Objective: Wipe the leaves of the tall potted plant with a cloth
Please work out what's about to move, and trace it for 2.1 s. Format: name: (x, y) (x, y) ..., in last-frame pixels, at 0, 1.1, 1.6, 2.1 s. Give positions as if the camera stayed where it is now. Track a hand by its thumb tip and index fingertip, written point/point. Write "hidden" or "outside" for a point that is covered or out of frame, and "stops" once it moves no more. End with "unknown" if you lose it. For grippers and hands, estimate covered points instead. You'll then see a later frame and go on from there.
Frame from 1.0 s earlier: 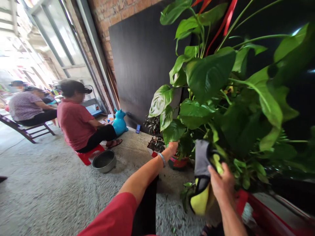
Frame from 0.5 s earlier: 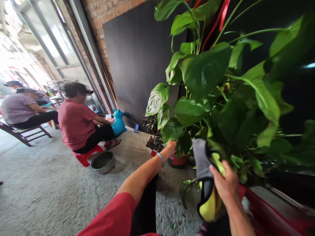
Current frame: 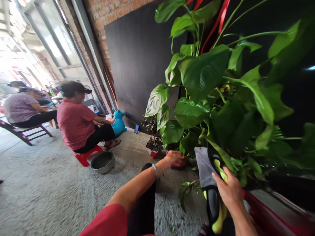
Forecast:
grey and yellow-green cloth: hidden (186, 172) (249, 145) (243, 155)
left hand: (181, 152)/(179, 152) (174, 147)/(173, 142) (177, 116)/(173, 107) (184, 119)/(183, 120)

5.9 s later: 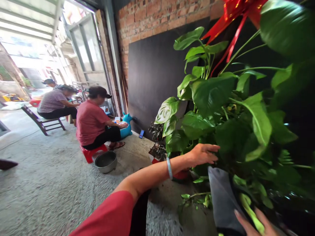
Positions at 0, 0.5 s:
grey and yellow-green cloth: (230, 205) (219, 176)
left hand: (220, 158)/(224, 149) (203, 160)/(200, 151)
right hand: (238, 207)/(245, 208) (226, 175)/(239, 181)

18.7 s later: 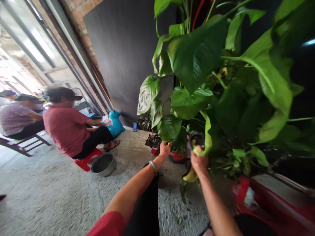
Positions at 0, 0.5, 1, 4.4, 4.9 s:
grey and yellow-green cloth: hidden (270, 212) (266, 187) (231, 206) hidden
left hand: (172, 141)/(171, 144) (192, 164)/(189, 157) (211, 184)/(212, 167) (206, 192)/(210, 182) (194, 173)/(200, 164)

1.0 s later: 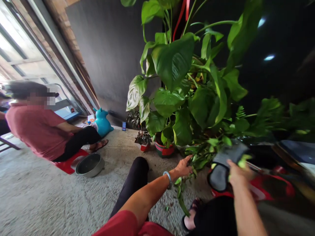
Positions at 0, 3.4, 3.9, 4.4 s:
grey and yellow-green cloth: (226, 164) (203, 182) hidden hidden
left hand: (191, 170)/(192, 156) (186, 175)/(189, 167) (176, 160)/(181, 152) (183, 153)/(181, 137)
right hand: (227, 156)/(227, 158) (206, 177)/(209, 174) unknown

